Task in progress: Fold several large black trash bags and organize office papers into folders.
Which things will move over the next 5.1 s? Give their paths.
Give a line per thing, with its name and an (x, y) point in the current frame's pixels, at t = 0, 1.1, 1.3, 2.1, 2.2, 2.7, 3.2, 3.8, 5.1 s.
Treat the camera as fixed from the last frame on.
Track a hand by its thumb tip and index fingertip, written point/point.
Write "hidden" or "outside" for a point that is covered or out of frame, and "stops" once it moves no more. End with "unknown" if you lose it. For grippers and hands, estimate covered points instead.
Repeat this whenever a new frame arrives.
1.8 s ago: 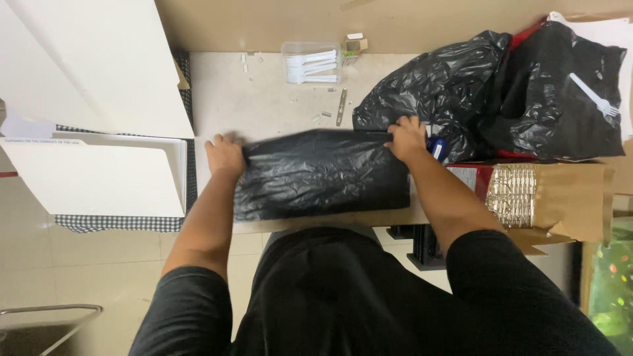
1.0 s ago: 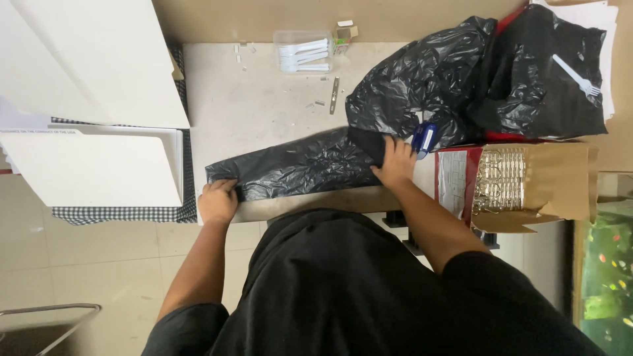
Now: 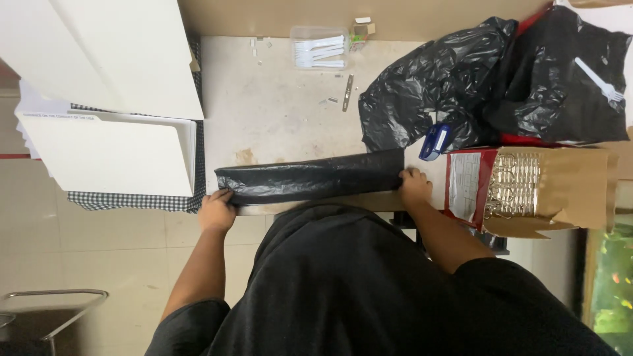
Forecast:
black trash bag: (312, 178) (316, 182) (312, 188) (333, 168) (337, 167) (337, 162) (331, 152) (335, 151) (339, 158)
left hand: (228, 204)/(232, 192) (240, 184)/(233, 163) (235, 183)/(229, 166) (268, 177)/(263, 170) (263, 176)/(253, 172) (260, 193)/(260, 187) (266, 175)/(257, 164) (262, 170)/(260, 152) (267, 166)/(264, 165)
right hand: (402, 185)/(400, 176) (395, 166)/(410, 152) (383, 171)/(393, 167) (386, 135)/(393, 117) (351, 174)/(351, 152) (336, 194)/(335, 171) (287, 190)/(280, 164) (280, 168)/(283, 161) (300, 194)/(298, 196)

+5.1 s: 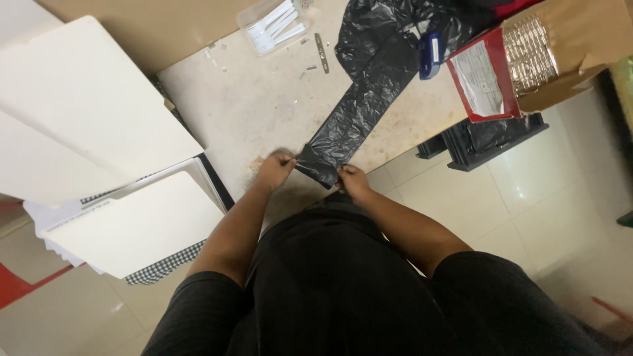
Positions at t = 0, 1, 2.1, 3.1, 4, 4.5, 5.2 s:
black trash bag: (354, 117) (356, 107) (360, 104) (352, 118) (354, 121) (356, 120) (358, 126)
left hand: (294, 161)/(291, 162) (302, 161)/(297, 161) (309, 161)/(302, 158) (300, 173)/(303, 150) (310, 159)/(302, 154) (317, 153)/(314, 150) (316, 155)/(303, 142)
right hand: (337, 170)/(336, 173) (344, 158)/(348, 159) (319, 187)/(321, 152) (341, 174)/(337, 167) (335, 183)/(334, 156) (326, 165)/(328, 145) (341, 159)/(327, 144)

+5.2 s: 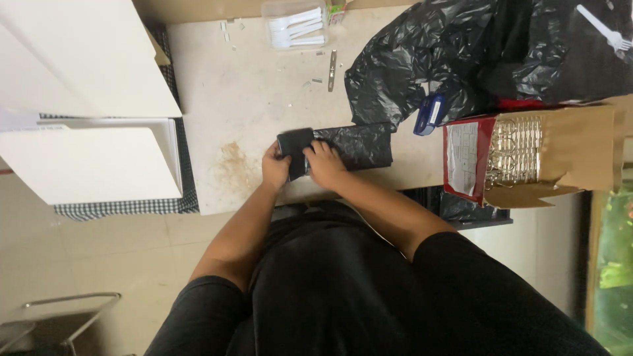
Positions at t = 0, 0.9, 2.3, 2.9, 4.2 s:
black trash bag: (341, 148) (339, 149) (321, 154) (313, 149) (301, 107)
left hand: (290, 157)/(283, 139) (292, 166)/(291, 151) (298, 125)/(285, 113) (306, 136)/(304, 134) (243, 108)/(277, 97)
right hand: (311, 172)/(305, 152) (308, 176)/(301, 142) (324, 111)/(331, 93) (316, 145)/(315, 125) (329, 97)/(333, 71)

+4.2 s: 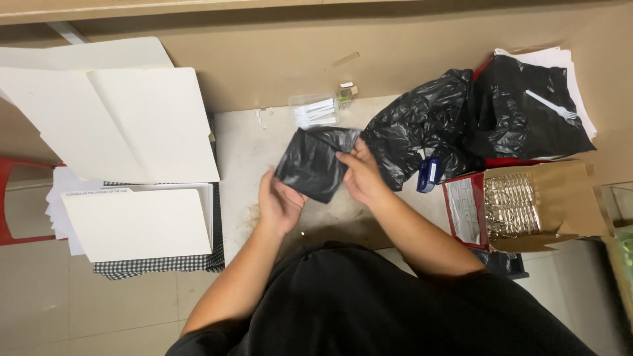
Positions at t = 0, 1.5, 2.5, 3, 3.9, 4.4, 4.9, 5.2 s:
black trash bag: (316, 163) (323, 152) (306, 144) (304, 156) (322, 197) (411, 236) (460, 266) (485, 272)
left hand: (272, 165)/(298, 156) (285, 150)/(284, 147) (260, 136)/(287, 130) (274, 145)/(284, 142) (290, 153)/(306, 160) (389, 206)/(398, 205) (432, 241)/(436, 244) (449, 271)/(455, 256)
right hand: (338, 154)/(340, 135) (346, 131)/(338, 120) (326, 146)/(338, 100) (332, 140)/(331, 132) (363, 184)/(355, 182) (439, 232)/(430, 225) (462, 270)/(473, 260) (489, 274)/(497, 264)

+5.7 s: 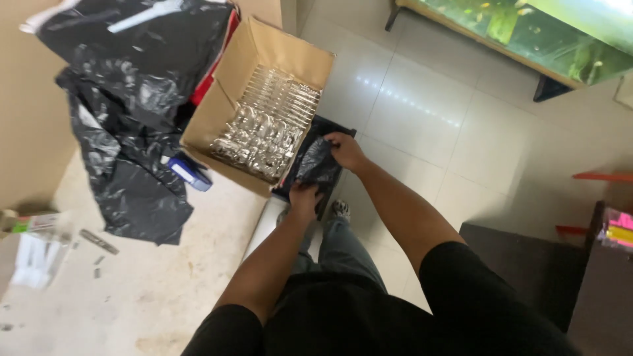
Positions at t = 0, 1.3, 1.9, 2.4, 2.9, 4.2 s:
black trash bag: (315, 163) (312, 159) (364, 200) (364, 200) (364, 200) hidden
left hand: (317, 186)/(310, 177) (319, 182)/(298, 159) (336, 211)/(330, 192) (311, 212)/(300, 191) (264, 291)/(253, 273) outside
right hand: (334, 149)/(327, 138) (318, 173)/(306, 138) (369, 175)/(370, 146) (373, 151)/(370, 125) (291, 214)/(279, 204) outside

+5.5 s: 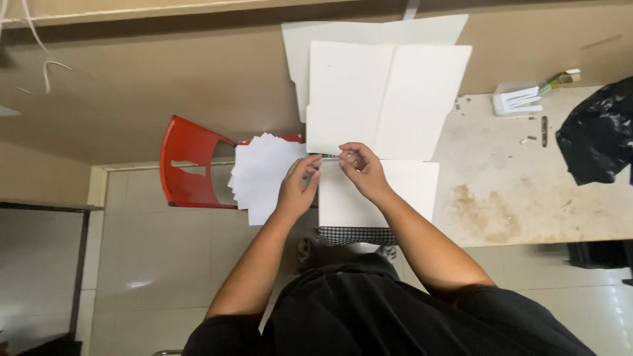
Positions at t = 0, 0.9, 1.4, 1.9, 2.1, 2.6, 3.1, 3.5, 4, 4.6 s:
white paper sheets: (265, 176) (265, 176) (265, 176) (270, 168) (266, 170) (260, 168) (204, 160) (162, 159) (138, 150) (130, 148)
left hand: (319, 174)/(320, 157) (205, 180)/(206, 166) (212, 174)/(213, 163) (220, 182)/(224, 174) (218, 183)/(222, 175) (224, 197)/(227, 191) (185, 175)/(188, 165) (149, 166)/(156, 156) (111, 153)/(128, 152) (120, 159)/(128, 149)
right hand: (341, 163)/(340, 149) (265, 169)/(262, 157) (280, 185)/(287, 179) (290, 187)/(300, 189) (292, 189)/(297, 189) (288, 198)/(291, 191) (240, 204)/(244, 191) (211, 160)/(220, 135) (196, 128)/(200, 123) (184, 126)/(193, 118)

